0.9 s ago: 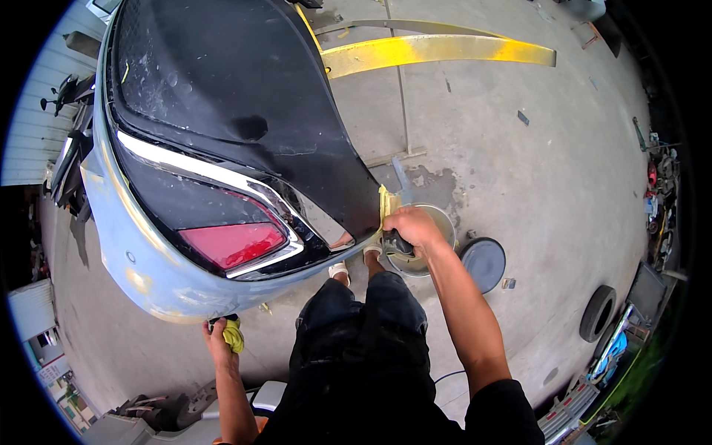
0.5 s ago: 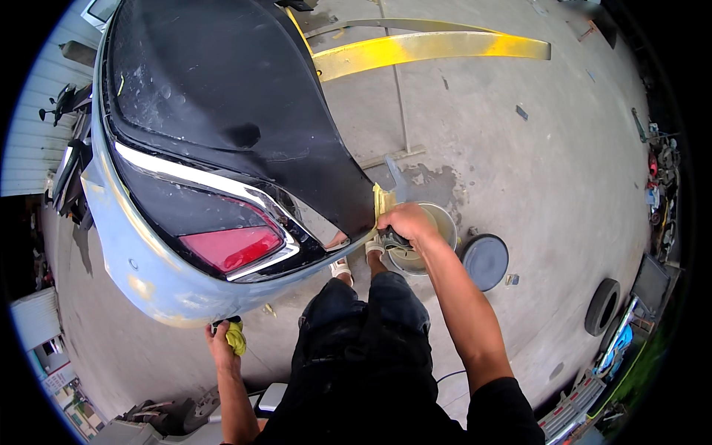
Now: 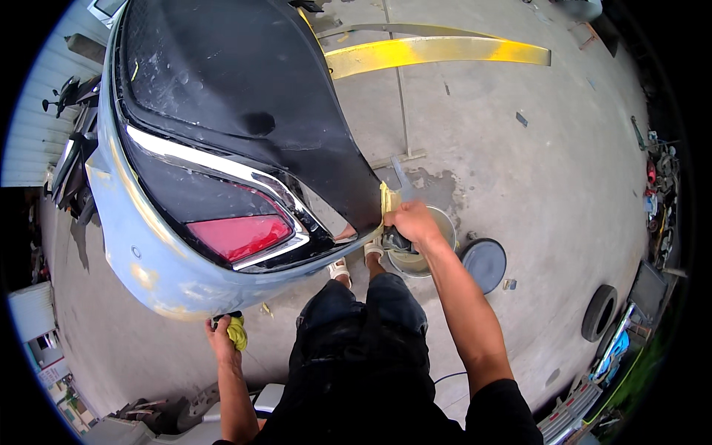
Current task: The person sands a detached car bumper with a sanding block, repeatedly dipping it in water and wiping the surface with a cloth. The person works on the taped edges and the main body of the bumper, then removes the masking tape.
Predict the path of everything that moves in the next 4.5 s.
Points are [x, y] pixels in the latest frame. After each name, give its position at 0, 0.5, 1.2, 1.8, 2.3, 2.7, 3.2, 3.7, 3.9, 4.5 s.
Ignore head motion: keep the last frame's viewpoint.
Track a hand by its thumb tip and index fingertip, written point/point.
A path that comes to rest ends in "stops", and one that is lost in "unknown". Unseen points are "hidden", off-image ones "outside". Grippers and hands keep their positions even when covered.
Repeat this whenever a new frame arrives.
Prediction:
yellow cloth bunched with a black pad: [235, 330] [237, 327] [235, 329] [240, 326] [261, 312] [266, 311] [319, 294] [393, 256] [408, 246] [418, 232]
dark grey sanding block: [397, 240] [411, 241] [402, 237] [400, 231] [430, 273] [429, 283] [427, 260] hidden hidden hidden
left hand: [225, 315]/[214, 312] [227, 315]/[212, 312] [225, 316]/[212, 313] [228, 316]/[211, 315] [241, 311]/[218, 312] [248, 316]/[230, 313] [312, 322]/[302, 318] [397, 284]/[390, 284] [425, 268]/[415, 265] [375, 288]/[372, 282]
right hand: [386, 220]/[390, 224] [399, 222]/[400, 223] [389, 208]/[393, 212] [389, 202]/[393, 205] [431, 250]/[429, 252] [432, 265]/[432, 264] [459, 259]/[455, 260] [475, 283]/[471, 281] [474, 298]/[468, 298] [468, 313]/[468, 311]

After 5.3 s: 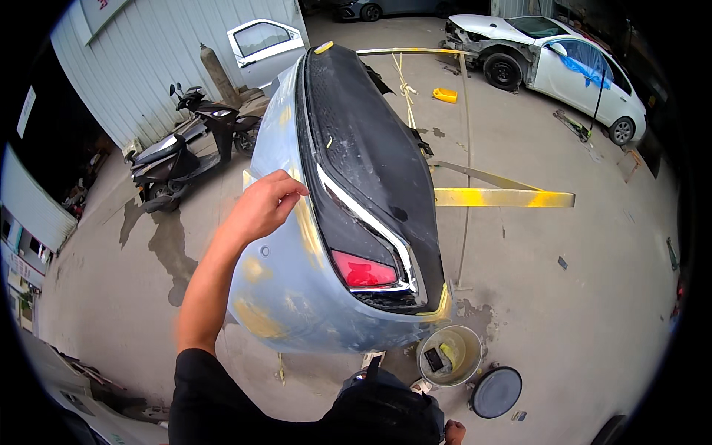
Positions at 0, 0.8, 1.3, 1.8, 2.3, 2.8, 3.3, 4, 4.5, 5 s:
strip of yellow masking tape: [443, 303] [443, 303] [443, 303] [442, 301] [442, 303] [443, 304] [452, 306] [503, 394] [497, 391] [497, 391]
left hand: [295, 195]/[303, 193] [304, 201]/[310, 206] [307, 198]/[307, 198] stops
right hand: [449, 422]/[446, 424] [449, 422]/[446, 423] [454, 375]/[451, 376] [442, 286]/[444, 286] [447, 287]/[446, 286] [453, 292]/[449, 293] [476, 295]/[471, 295] [513, 397]/[520, 396] [417, 314]/[417, 318] [416, 314]/[415, 318]

